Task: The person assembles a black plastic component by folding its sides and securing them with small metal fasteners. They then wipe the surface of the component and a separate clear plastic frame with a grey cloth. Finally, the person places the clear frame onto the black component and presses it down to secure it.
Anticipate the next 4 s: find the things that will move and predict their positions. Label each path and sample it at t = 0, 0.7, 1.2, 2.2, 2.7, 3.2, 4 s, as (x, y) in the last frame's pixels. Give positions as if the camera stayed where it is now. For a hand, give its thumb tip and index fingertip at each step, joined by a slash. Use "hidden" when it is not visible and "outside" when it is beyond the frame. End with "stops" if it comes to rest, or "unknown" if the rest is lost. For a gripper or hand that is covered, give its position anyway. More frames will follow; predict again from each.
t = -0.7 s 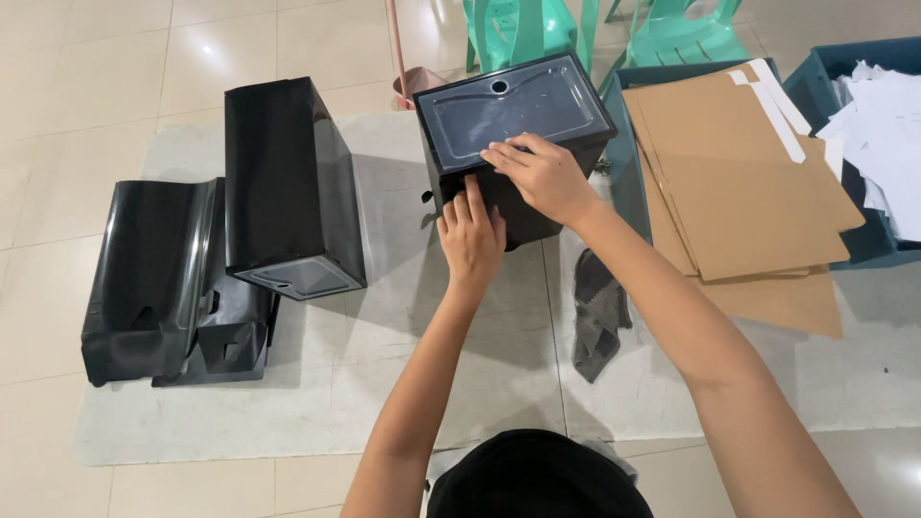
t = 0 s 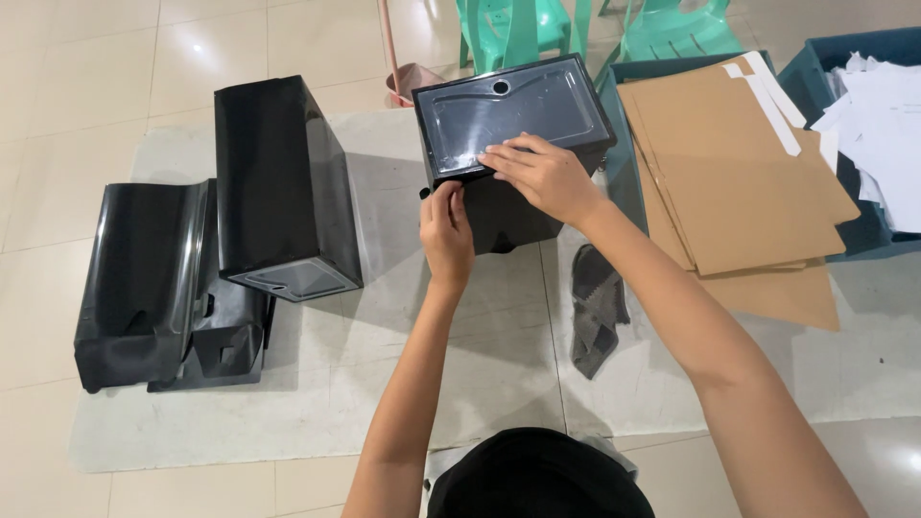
black plastic box with clear-framed lid: (511, 147) (510, 144) (511, 145) (509, 149) (510, 177) (501, 209) (496, 211)
left hand: (459, 192)/(454, 183) (451, 195)/(441, 181) (434, 194)/(428, 178) (448, 163)/(429, 138) (431, 190)/(409, 154) (468, 163)/(415, 119) (435, 163)/(416, 134)
right hand: (499, 176)/(483, 153) (511, 175)/(484, 159) (510, 176)/(480, 161) (560, 160)/(563, 129) (605, 165)/(599, 168) (539, 169)/(583, 105) (479, 228)/(489, 176)

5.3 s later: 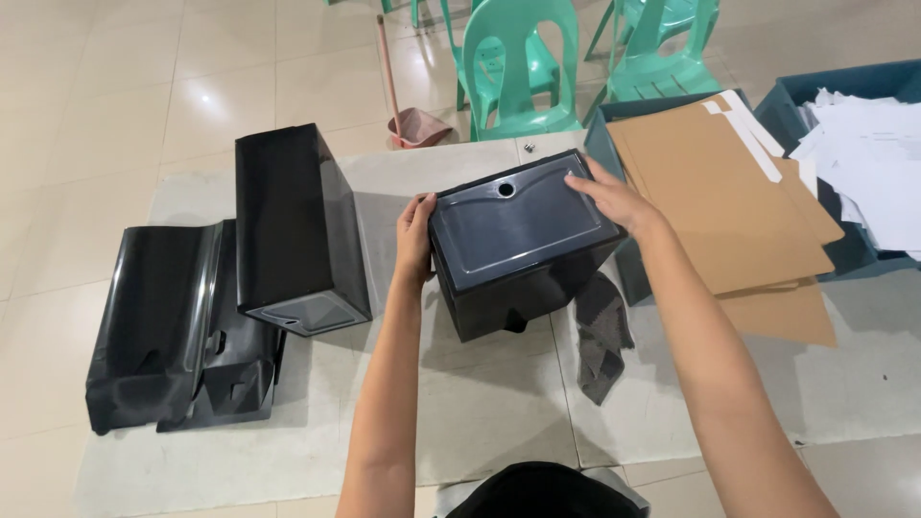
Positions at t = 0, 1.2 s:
black plastic box with clear-framed lid: (524, 242) (518, 270)
left hand: (430, 197)/(442, 202) (479, 220)/(458, 205)
right hand: (571, 176)/(576, 150) (563, 198)/(556, 202)

